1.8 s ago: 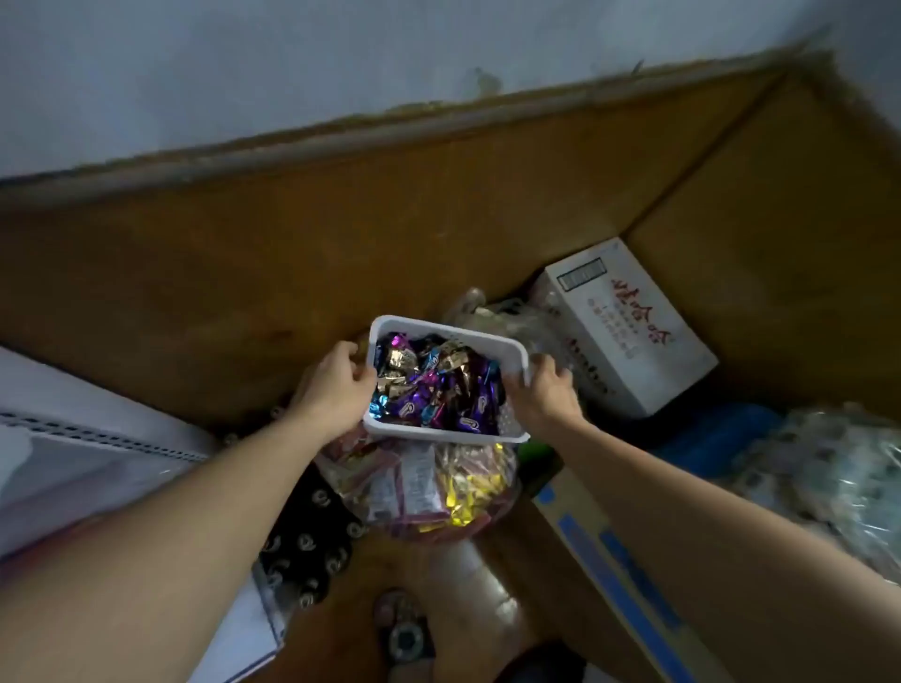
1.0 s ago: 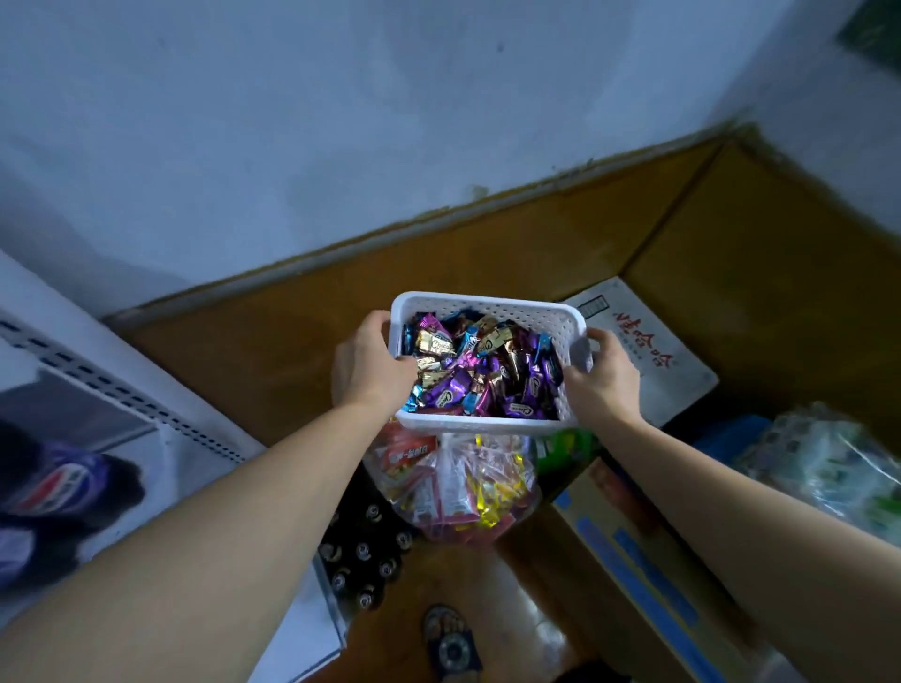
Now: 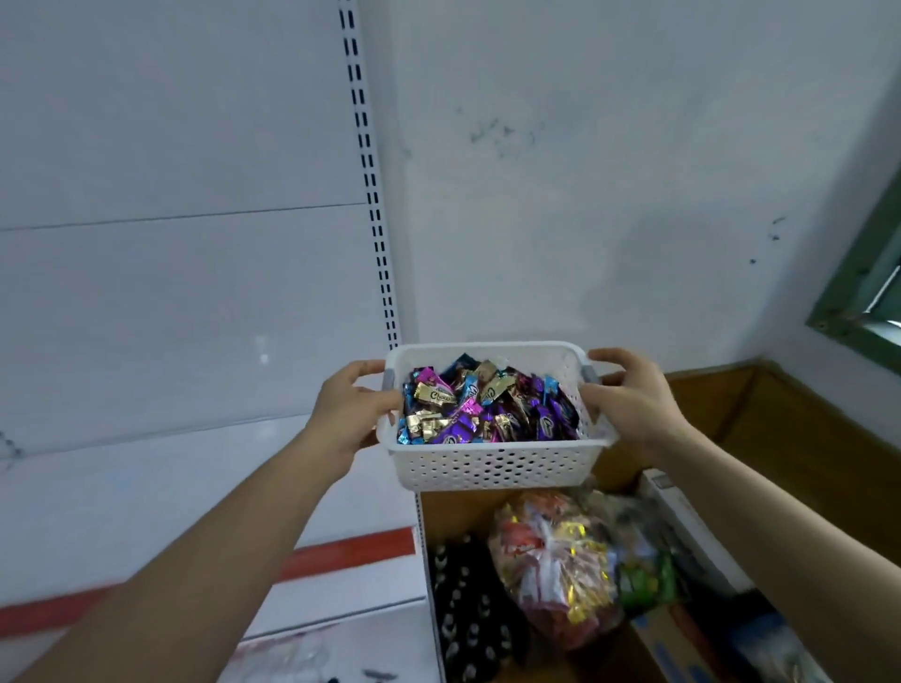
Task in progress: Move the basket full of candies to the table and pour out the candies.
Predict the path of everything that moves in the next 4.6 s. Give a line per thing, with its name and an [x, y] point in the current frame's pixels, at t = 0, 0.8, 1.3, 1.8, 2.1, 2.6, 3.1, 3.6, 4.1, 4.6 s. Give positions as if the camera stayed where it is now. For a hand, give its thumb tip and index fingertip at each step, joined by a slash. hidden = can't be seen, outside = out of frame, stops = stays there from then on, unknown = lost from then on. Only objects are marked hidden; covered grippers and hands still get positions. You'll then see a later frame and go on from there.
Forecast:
white perforated plastic basket: [496, 415] [172, 474] outside outside hidden hidden hidden hidden hidden hidden
pile of assorted wrapped candies: [487, 403] [161, 462] outside outside hidden hidden hidden hidden hidden hidden
left hand: [404, 404]/[395, 367] outside outside unknown
right hand: [579, 393]/[584, 356] [279, 407]/[256, 380] outside outside outside unknown

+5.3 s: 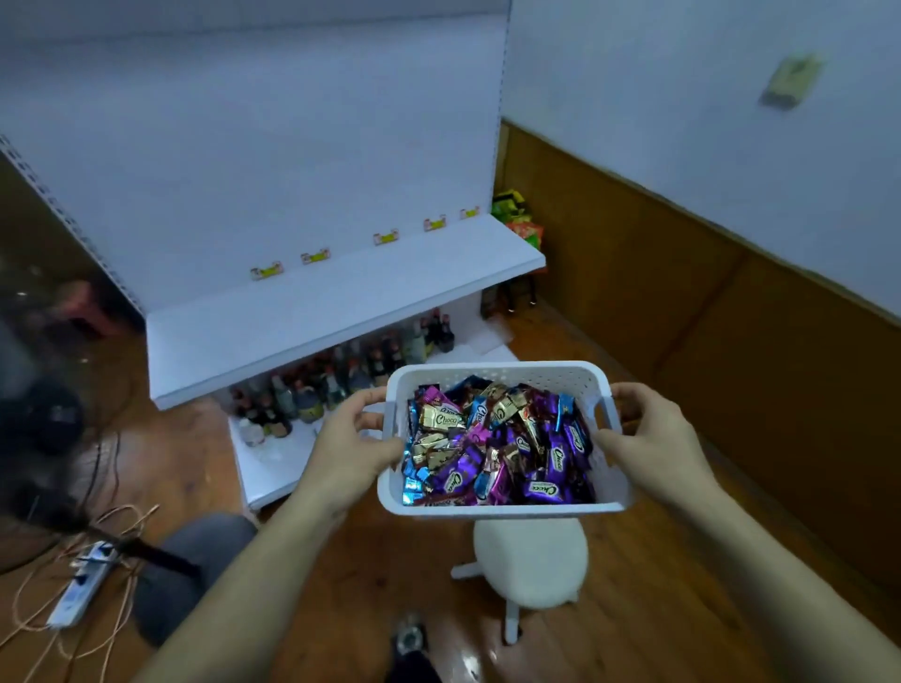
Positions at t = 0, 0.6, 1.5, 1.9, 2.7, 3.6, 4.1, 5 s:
white perforated plastic basket: [501, 439] [440, 350] [402, 328] [393, 325] [333, 290] [291, 269] [316, 268] [308, 222]
pile of assorted wrapped candies: [497, 444] [427, 314] [407, 298] [412, 312] [346, 277] [293, 266] [314, 266] [329, 283]
left hand: [401, 447]/[400, 399] [352, 296]/[345, 267] [372, 288]/[371, 272] [380, 319]/[374, 306] [310, 286]/[307, 277] [257, 272]/[248, 255] [279, 273]/[271, 262] [282, 262]/[282, 257]
right hand: [588, 428]/[601, 389] [479, 263]/[480, 243] [449, 263]/[444, 253] [456, 290]/[451, 280] [386, 257]/[382, 256] [330, 247]/[326, 235] [351, 248]/[350, 236] [356, 239]/[356, 231]

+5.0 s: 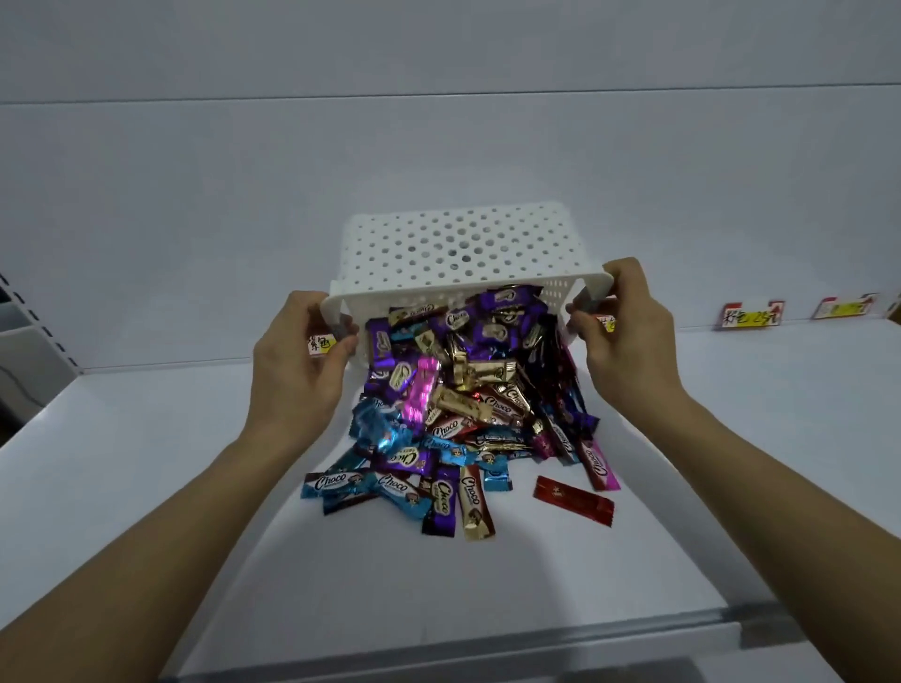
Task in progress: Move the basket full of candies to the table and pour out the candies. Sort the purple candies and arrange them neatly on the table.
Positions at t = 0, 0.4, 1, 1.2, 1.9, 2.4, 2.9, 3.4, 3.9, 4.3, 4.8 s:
white perforated plastic basket: [465, 268] [462, 258] [395, 293] [315, 311] [112, 422] [86, 415] [59, 396] stops
pile of assorted wrapped candies: [465, 408] [476, 428] [447, 425] [447, 425] [447, 425] [447, 425] [447, 425] [468, 433] [509, 431] [584, 448] [592, 448]
purple Choco candy: hidden hidden hidden hidden hidden hidden hidden [527, 406] [564, 402] [644, 410] [658, 414]
left hand: [352, 336]/[343, 320] [337, 322]/[331, 304] [251, 322]/[218, 253] [137, 353]/[117, 291] outside outside [123, 405]/[147, 352] [417, 503]/[416, 367] [485, 475]/[493, 361] [573, 490]/[552, 371] [573, 404]/[562, 373]
right hand: [579, 315]/[592, 290] [597, 292]/[608, 265] [514, 270]/[512, 210] [408, 309]/[390, 184] [143, 347]/[169, 329] [121, 325]/[137, 337] [383, 358]/[360, 336] [504, 422]/[501, 351] [544, 424]/[519, 366] [624, 435]/[592, 372] [644, 431]/[633, 392]

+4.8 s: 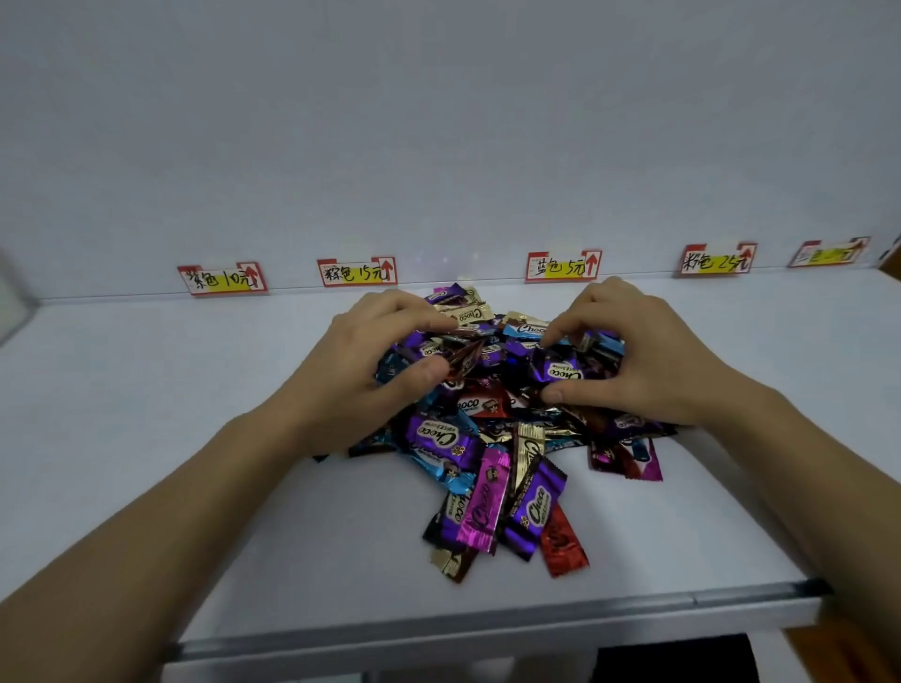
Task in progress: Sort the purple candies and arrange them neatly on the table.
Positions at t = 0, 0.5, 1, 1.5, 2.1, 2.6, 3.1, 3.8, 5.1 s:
purple Choco candy: [560, 369] [501, 319] [457, 329] [414, 324] [230, 324] [149, 331] [137, 323] [126, 327] [126, 327]
purple Choco candy: hidden hidden hidden [537, 353] [331, 305] [213, 324] [200, 319] stops
purple Choco candy: hidden hidden hidden hidden hidden hidden hidden [384, 350] [205, 346]
purple Choco candy: hidden hidden hidden hidden hidden hidden hidden [523, 354] [302, 312]
left hand: [447, 353]/[455, 317] [459, 363]/[454, 327] [436, 330]/[436, 340] [389, 314]/[385, 351] [205, 313]/[203, 348] [124, 330]/[116, 362] [118, 322]/[110, 352] [434, 344]/[421, 347] [175, 343]/[169, 349]
right hand: [544, 389]/[544, 343] [509, 309]/[525, 314] [485, 331]/[486, 334] [538, 361]/[518, 343] [344, 308]/[338, 301] [206, 320]/[238, 311] [270, 304]/[263, 296] [553, 322]/[503, 318] [317, 311]/[320, 311]

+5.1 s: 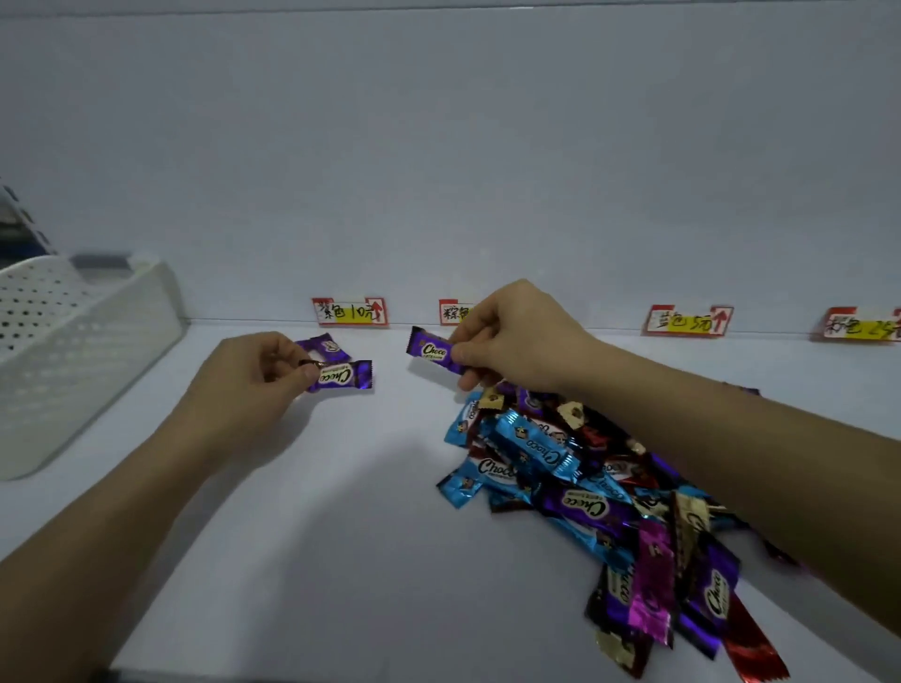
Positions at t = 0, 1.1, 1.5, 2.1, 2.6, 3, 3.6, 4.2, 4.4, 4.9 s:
purple Choco candy: [338, 375] [264, 363] [264, 363] [264, 363] [264, 363] [264, 363] hidden hidden hidden hidden
purple Choco candy: [436, 351] [337, 350] [308, 349] [308, 349] [308, 349] [308, 349] [308, 349] hidden hidden hidden
purple Choco candy: hidden hidden hidden [511, 385] [507, 375] [473, 367] [268, 363] [273, 370] [259, 367] [259, 367]
purple Choco candy: hidden hidden [665, 442] [673, 441] [623, 393] [583, 347] [327, 354] [310, 370] stops
left hand: [315, 370]/[311, 376] [382, 386]/[375, 356] [524, 381]/[530, 369] [499, 405]/[534, 379] [494, 366]/[500, 367] [460, 358]/[459, 369] [235, 366]/[243, 372] [306, 370]/[298, 373] [429, 372]/[430, 358] [620, 452]/[560, 436]
right hand: [453, 351]/[452, 351] [461, 378]/[445, 339] [641, 369]/[621, 353] [677, 448]/[663, 429] [644, 379]/[644, 386] [612, 362]/[611, 359] [357, 362]/[353, 365] [409, 350]/[407, 336] [548, 356]/[531, 352] [647, 417]/[593, 398]

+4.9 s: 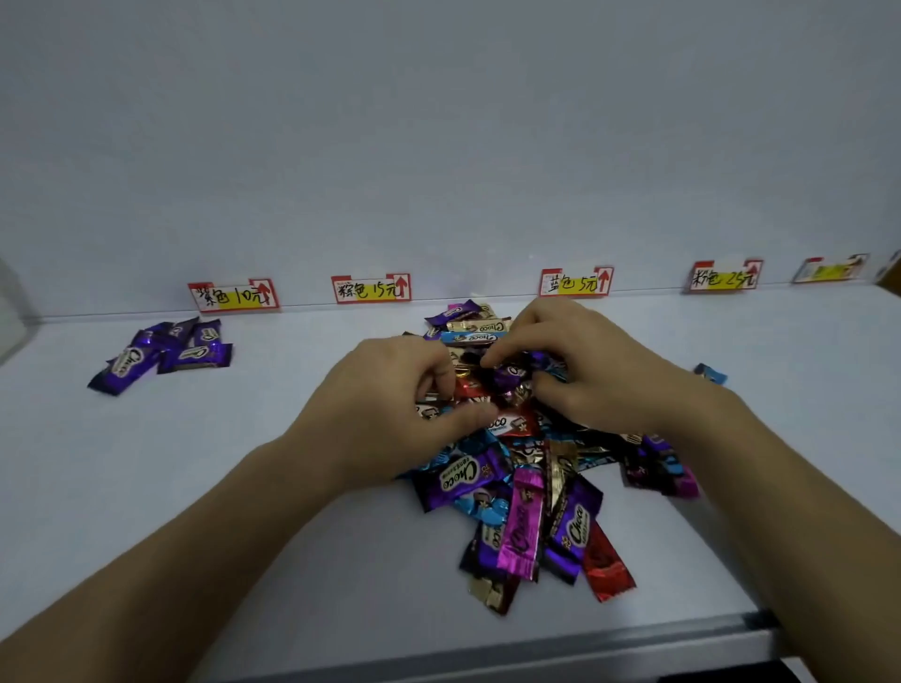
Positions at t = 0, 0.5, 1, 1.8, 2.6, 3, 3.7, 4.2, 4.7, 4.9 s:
purple Choco candy: hidden [458, 383] [320, 377] [113, 387] [95, 397] [95, 397] [95, 397] hidden hidden hidden
purple Choco candy: [510, 373] [494, 348] [428, 320] [203, 339] [207, 354] [207, 354] [207, 354] [207, 354] [207, 354] hidden
purple Choco candy: hidden hidden [386, 348] hidden [400, 343] [395, 347] [275, 362] [53, 409] [50, 414] [49, 416]
purple Choco candy: hidden hidden hidden hidden [426, 347] [438, 342] [389, 323] [160, 391] [156, 402] hidden
left hand: [496, 408]/[444, 400] [449, 400]/[442, 399] [284, 358]/[298, 349] [79, 381]/[68, 390] [390, 342]/[389, 326] [389, 364]/[385, 349] [255, 366]/[259, 361] [47, 422]/[54, 422] [142, 370]/[138, 372] [300, 343]/[300, 319]
right hand: [533, 375]/[481, 361] [518, 343]/[508, 333] [454, 322]/[449, 314] [200, 336]/[235, 340] [475, 323]/[442, 318] [451, 337]/[430, 338] [416, 319]/[399, 318] [195, 382]/[194, 379] [246, 343]/[253, 329] [394, 339]/[380, 324]

